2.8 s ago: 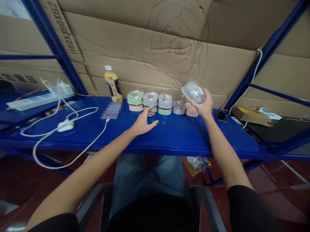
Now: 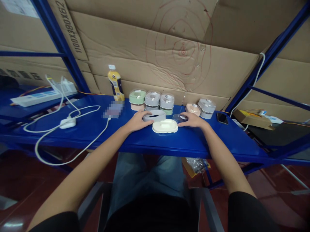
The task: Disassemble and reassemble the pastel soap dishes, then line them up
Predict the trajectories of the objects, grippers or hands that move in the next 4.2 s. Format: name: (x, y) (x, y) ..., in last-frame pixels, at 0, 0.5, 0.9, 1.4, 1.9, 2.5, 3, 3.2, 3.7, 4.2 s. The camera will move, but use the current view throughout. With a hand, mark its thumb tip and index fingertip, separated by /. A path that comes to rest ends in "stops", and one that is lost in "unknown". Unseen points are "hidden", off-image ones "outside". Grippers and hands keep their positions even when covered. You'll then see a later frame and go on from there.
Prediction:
grey soap dish: (155, 116) (164, 121) (164, 123) (166, 124) (179, 114) (179, 108) stops
grey soap dish: (167, 101) (167, 101) (167, 101) (167, 101) (167, 101) (166, 101) (169, 98) (160, 113) (162, 122) (164, 122)
left hand: (154, 122)/(153, 115) (161, 129)/(159, 112) (162, 133)/(162, 113) (161, 131)/(160, 113) (160, 126)/(159, 115) (160, 126)/(160, 116) (156, 112)/(157, 109) (153, 108)/(160, 110) (163, 133)/(160, 111) (163, 129)/(164, 124)
right hand: (177, 126)/(179, 115) (171, 124)/(170, 109) (162, 132)/(160, 115) (168, 135)/(165, 115) (182, 119)/(185, 113) (163, 112)/(164, 97) (172, 104)/(174, 92) (168, 112)/(166, 101) (162, 130)/(161, 113) (175, 114)/(177, 105)

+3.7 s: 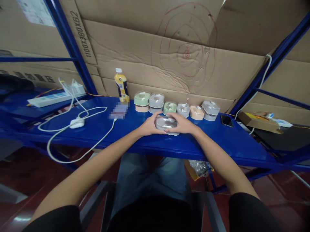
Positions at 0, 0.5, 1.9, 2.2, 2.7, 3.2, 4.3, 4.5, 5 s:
grey soap dish: (166, 123) (168, 123) (167, 124) (168, 124) (197, 101) (197, 105) stops
green soap dish: (170, 108) (170, 108) (170, 108) (170, 108) (170, 108) (170, 108) (164, 124) (166, 126) (160, 115)
left hand: (166, 135)/(164, 113) (166, 130)/(167, 125) (166, 135)/(164, 114) (165, 134)/(163, 114) (163, 124)/(161, 114) (163, 125)/(161, 116) (165, 135)/(163, 113) (166, 135)/(165, 115) (160, 120)/(158, 117)
right hand: (165, 131)/(164, 115) (178, 116)/(180, 107) (166, 132)/(162, 116) (168, 134)/(164, 117) (192, 104)/(202, 98) (186, 105)/(194, 99) (162, 132)/(160, 115) (171, 121)/(170, 111) (181, 110)/(182, 106)

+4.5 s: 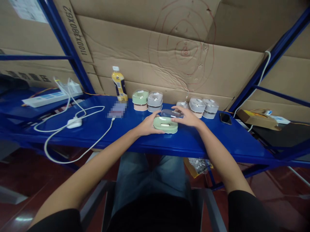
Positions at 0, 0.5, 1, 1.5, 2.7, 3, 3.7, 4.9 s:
green soap dish: (165, 124) (158, 113) (166, 120) (165, 121) (181, 100) stops
grey soap dish: (155, 99) (155, 99) (155, 99) (155, 99) (156, 99) (158, 101) (169, 123) (164, 118)
left hand: (165, 134)/(164, 113) (159, 119)/(157, 116) (165, 131)/(162, 110) (165, 131)/(162, 111) (163, 110)/(162, 97) (161, 108)/(164, 99) (165, 131)/(169, 118) (163, 124)/(160, 108)
right hand: (170, 120)/(169, 109) (180, 108)/(181, 104) (168, 127)/(165, 113) (166, 132)/(162, 115) (168, 97)/(177, 95) (184, 93)/(188, 95) (168, 131)/(166, 114) (174, 120)/(174, 106)

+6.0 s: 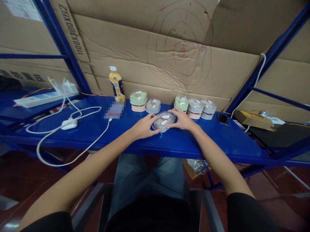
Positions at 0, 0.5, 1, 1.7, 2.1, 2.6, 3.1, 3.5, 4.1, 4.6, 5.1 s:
grey soap dish: (164, 121) (169, 109) (169, 107) stops
grey soap dish: (153, 106) (153, 106) (156, 106) (167, 124) (170, 124) (157, 116) (169, 122) (165, 124) (155, 109) (156, 105) (156, 105)
green soap dish: (139, 98) (139, 98) (139, 98) (139, 98) (139, 98) (139, 98) (139, 98) (139, 98) (139, 98) (140, 97) (167, 118)
left hand: (162, 130)/(162, 116) (168, 116)/(165, 109) (161, 116)/(158, 104) (167, 135)/(164, 113) (168, 132)/(169, 126) (154, 121)/(153, 114) (169, 133)/(164, 111) (164, 133)/(164, 116) (155, 114)/(153, 108) (147, 100)/(135, 90) (163, 127)/(166, 109)
right hand: (166, 128)/(166, 112) (174, 114)/(175, 112) (175, 114)/(176, 114) (164, 134)/(162, 116) (178, 112)/(181, 106) (176, 119)/(177, 108) (169, 131)/(165, 114) (165, 132)/(161, 115) (168, 118)/(169, 112) (168, 118)/(169, 114) (166, 126)/(168, 104)

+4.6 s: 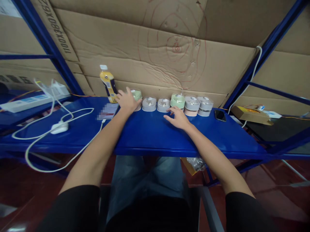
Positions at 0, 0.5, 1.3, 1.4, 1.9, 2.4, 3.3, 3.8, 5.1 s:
green soap dish: (134, 96) (162, 117) (158, 117) (154, 116) (163, 121) (163, 122) (161, 124) (161, 96) (163, 99)
peach soap dish: (138, 107) (138, 107) (138, 107) (138, 107) (138, 107) (138, 107) (138, 107) (138, 107) (140, 120)
left hand: (142, 99)/(129, 89) (159, 126)/(161, 108) (155, 123)/(156, 120) (151, 122)/(152, 118) (162, 132)/(160, 111) (162, 132)/(161, 109) (158, 134)/(161, 115) (165, 101)/(155, 93) (142, 126)/(138, 116)
right hand: (164, 117)/(165, 113) (162, 125)/(163, 103) (172, 113)/(176, 104) (173, 114)/(176, 105) (164, 130)/(159, 114) (162, 131)/(157, 115) (160, 128)/(159, 114) (185, 98)/(181, 103) (167, 113)/(169, 111)

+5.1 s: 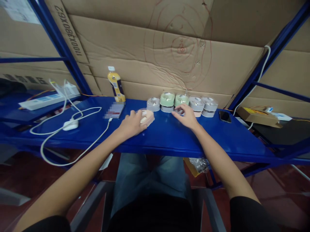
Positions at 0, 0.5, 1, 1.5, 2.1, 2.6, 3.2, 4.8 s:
peach soap dish: (146, 118) (167, 121) (168, 120) (157, 113) (167, 120) (172, 119) (169, 123) (155, 98)
left hand: (146, 125)/(143, 115) (166, 133)/(167, 112) (164, 125)/(167, 121) (155, 119)/(154, 111) (168, 129)/(165, 109) (171, 130)/(170, 111) (165, 132)/(167, 116) (153, 95)/(151, 96)
right hand: (171, 113)/(173, 111) (165, 129)/(165, 113) (177, 113)/(181, 108) (176, 117)/(179, 108) (166, 130)/(163, 113) (173, 130)/(170, 111) (176, 136)/(168, 114) unknown

